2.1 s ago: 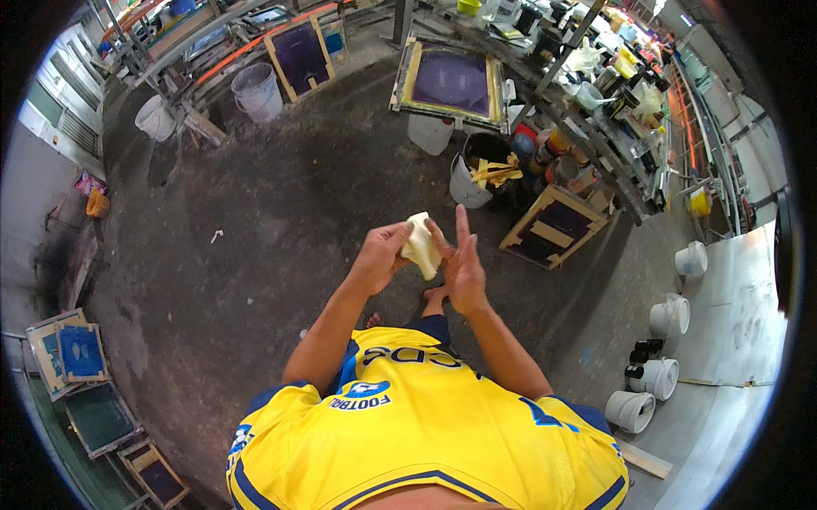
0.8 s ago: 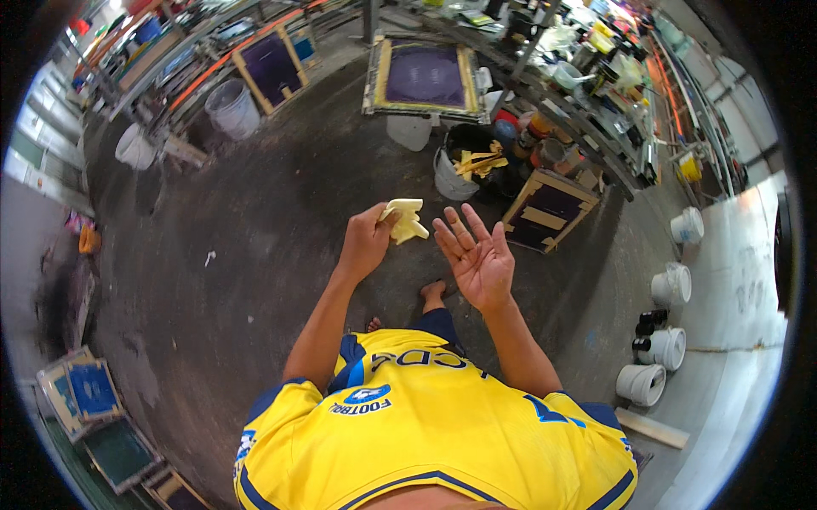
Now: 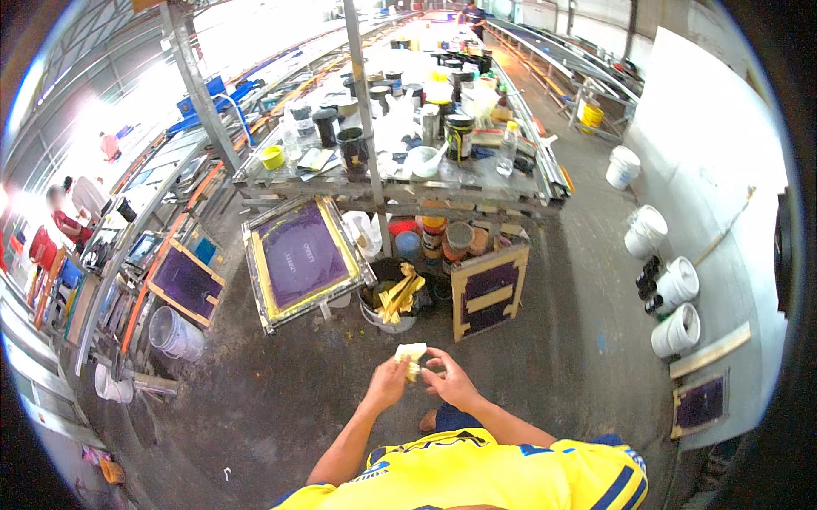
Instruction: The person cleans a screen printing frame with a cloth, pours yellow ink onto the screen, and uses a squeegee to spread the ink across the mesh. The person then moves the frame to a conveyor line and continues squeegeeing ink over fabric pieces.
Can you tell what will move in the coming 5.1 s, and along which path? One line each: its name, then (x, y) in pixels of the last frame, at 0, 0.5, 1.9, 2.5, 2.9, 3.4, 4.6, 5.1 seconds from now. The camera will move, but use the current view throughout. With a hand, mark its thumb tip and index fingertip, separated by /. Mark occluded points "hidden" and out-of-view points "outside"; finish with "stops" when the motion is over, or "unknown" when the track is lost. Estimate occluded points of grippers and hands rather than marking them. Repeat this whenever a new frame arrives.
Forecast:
pale yellow cloth: (410, 357) (480, 321) (468, 173) stops
pale yellow ink cup: (438, 93) (438, 93) (436, 92) (440, 94) (460, 86) (417, 187) (278, 258) (273, 263)
flat ink spatula: hidden hidden (424, 95) (426, 94) (448, 85) (407, 199) (291, 251) (291, 253)
left hand: (406, 357)/(411, 369) (456, 321)/(450, 333) (450, 95)/(449, 106) (445, 94)/(442, 104) (448, 93)/(448, 102) (399, 220)/(399, 224) (286, 283)/(294, 284) (284, 286)/(280, 277)
right hand: (421, 373)/(422, 354) (477, 320)/(480, 317) (548, 331)/(556, 332) (528, 337)/(534, 340) (549, 289)/(552, 287) (429, 183)/(423, 181) (301, 246)/(299, 244) (303, 250)/(302, 245)

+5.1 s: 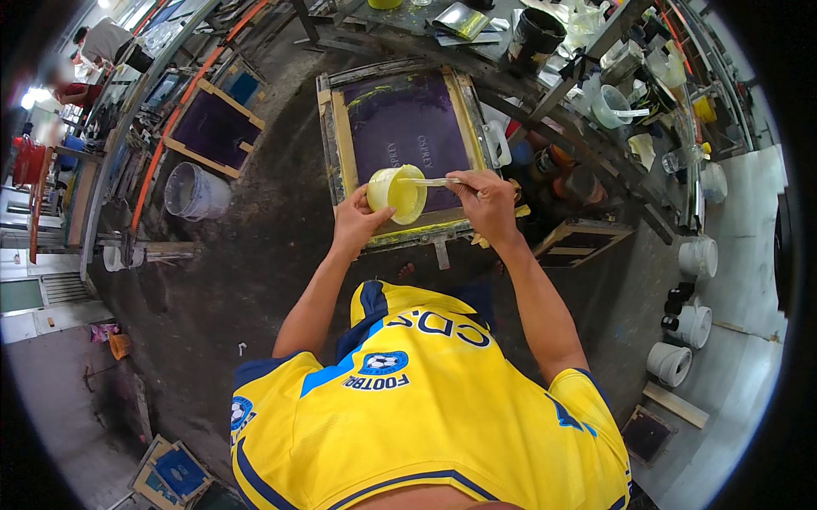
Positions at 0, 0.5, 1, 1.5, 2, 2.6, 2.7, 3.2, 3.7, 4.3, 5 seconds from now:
pale yellow ink cup: (397, 194) (398, 178) (404, 170) (402, 167) (395, 166) (388, 159) (382, 156) (391, 187) (526, 164) (644, 25) (645, 35)
flat ink spatula: (429, 182) (441, 174) (458, 178) (461, 179) (454, 169) (431, 174) (430, 175) (413, 188) (523, 190) hidden hidden
left hand: (392, 210)/(382, 187) (394, 194)/(379, 169) (401, 186)/(390, 161) (398, 183)/(386, 156) (378, 179)/(373, 163) (374, 178)/(367, 166) (371, 175)/(362, 164) (375, 202)/(380, 199) (501, 164)/(505, 169) (635, 16)/(619, 16) (619, 11)/(606, 9)
right hand: (452, 184)/(452, 175) (463, 175)/(464, 166) (485, 179)/(487, 172) (482, 177)/(483, 171) (470, 167)/(469, 160) (441, 165)/(440, 162) (438, 171)/(437, 167) (431, 199)/(417, 189) (566, 251)/(572, 240) (649, 162)/(651, 157) (638, 154)/(642, 148)

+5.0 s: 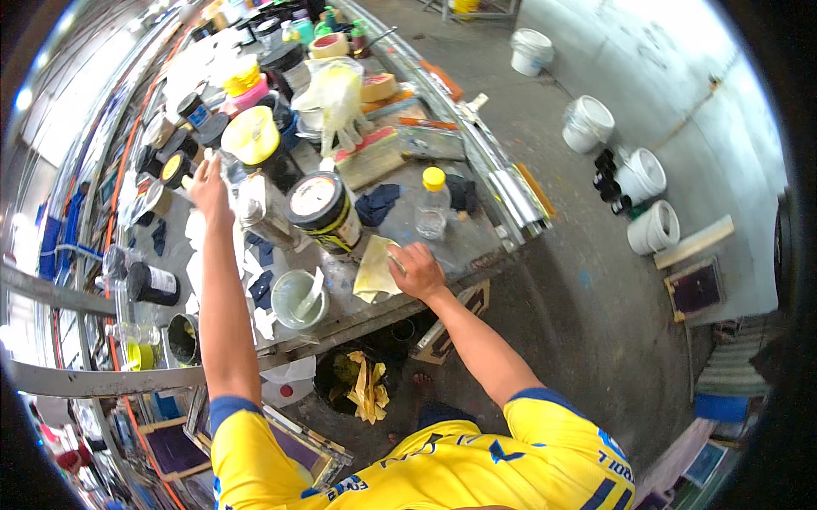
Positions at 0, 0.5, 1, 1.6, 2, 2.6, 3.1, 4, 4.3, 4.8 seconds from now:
purple OSPREY printing screen with metal frame: (287, 446) (287, 446) (287, 446) (261, 435) (262, 433) (266, 439) outside outside outside outside
metal squeegee with yellow ink stains: (175, 346) (175, 346) (175, 346) (175, 346) (190, 336) (201, 482) outside outside outside outside
left hand: (211, 157)/(212, 162) (310, 467)/(322, 470) outside (217, 453)/(213, 445) (195, 339)/(181, 343) (213, 487)/(213, 478) outside outside outside outside
right hand: (391, 261)/(390, 248) (426, 318)/(423, 311) (342, 399)/(337, 390) (288, 381)/(293, 367) (293, 400)/(299, 391) (298, 391)/(309, 388) (274, 488)/(279, 485) outside outside outside

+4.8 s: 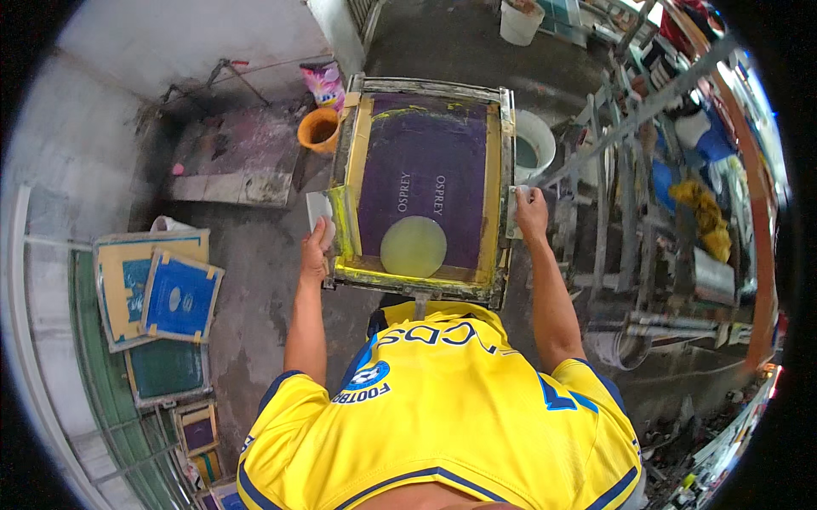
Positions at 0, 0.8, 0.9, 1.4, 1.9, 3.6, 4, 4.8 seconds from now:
purple OSPREY printing screen with metal frame: (423, 191) (419, 29) (427, 14) outside outside outside outside outside
metal squeegee with yellow ink stains: (331, 221) (359, 34) (370, 15) outside outside outside outside outside
left hand: (315, 223)/(322, 222) (351, 38)/(354, 44) (359, 20)/(363, 27) outside outside outside outside outside
right hand: (513, 193)/(519, 197) (478, 36)/(487, 37) (477, 21)/(488, 22) outside outside outside outside outside

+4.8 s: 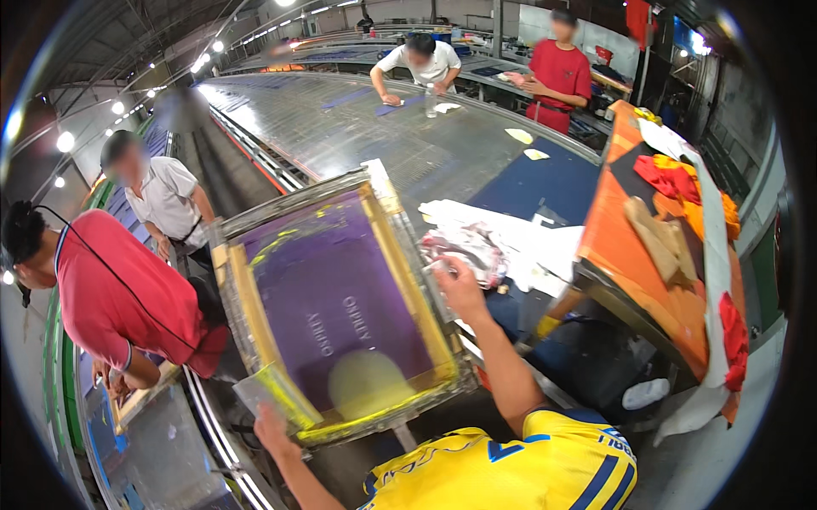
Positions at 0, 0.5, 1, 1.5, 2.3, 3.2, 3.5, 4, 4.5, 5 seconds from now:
purple OSPREY printing screen with metal frame: (336, 306) (369, 223) (360, 179) (318, 147) (261, 136) (251, 124) (254, 119) (257, 110) stops
metal squeegee with yellow ink stains: (277, 399) (305, 268) (312, 191) (274, 149) (230, 141) (227, 131) (235, 125) (250, 113) (243, 115) (241, 109)
left hand: (263, 405)/(270, 398) (290, 264)/(300, 269) (298, 188)/(313, 196) (264, 148)/(276, 157) (223, 141)/(231, 142) (222, 130)/(228, 132) (228, 123)/(235, 131) (244, 111)/(250, 121) (240, 112)/(245, 117) (238, 110)/(237, 112)
right hand: (436, 268)/(437, 260) (467, 197)/(469, 197) (452, 170)/(455, 171) (389, 123)/(392, 120) (289, 102)/(292, 101) (286, 104)/(290, 105) (286, 103)/(291, 103) (280, 106)/(283, 108) (266, 112)/(269, 113) (266, 112)/(270, 113)

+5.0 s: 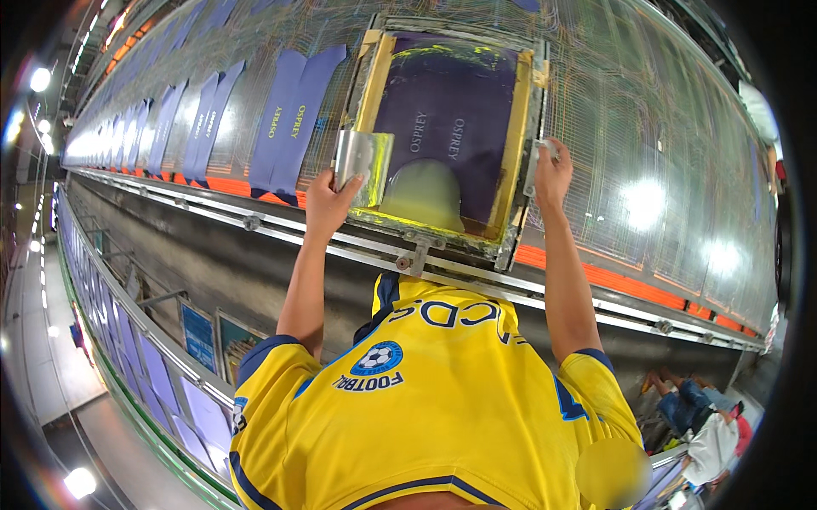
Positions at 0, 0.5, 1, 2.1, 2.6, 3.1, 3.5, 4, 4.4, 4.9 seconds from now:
metal squeegee with yellow ink stains: (363, 167) (415, 211) (455, 191) (401, 179) (366, 168) (400, 164) (417, 184) (417, 197) (410, 219) (439, 122)
left hand: (361, 178)/(346, 186) (395, 209)/(403, 197) (443, 181)/(457, 188) (387, 185)/(388, 177) (367, 185)/(353, 187) (400, 181)/(387, 185) (403, 198)/(400, 183) (398, 202)/(405, 189) (393, 220)/(399, 207) (429, 131)/(425, 116)
right hand: (543, 147)/(549, 141) (535, 145)/(545, 137) (525, 284)/(538, 273) (540, 287)/(538, 277) (531, 275)/(529, 266) (531, 274)/(528, 266) (537, 268)/(537, 260) (543, 139)/(549, 139) (542, 140)/(545, 143) (539, 145)/(545, 144)

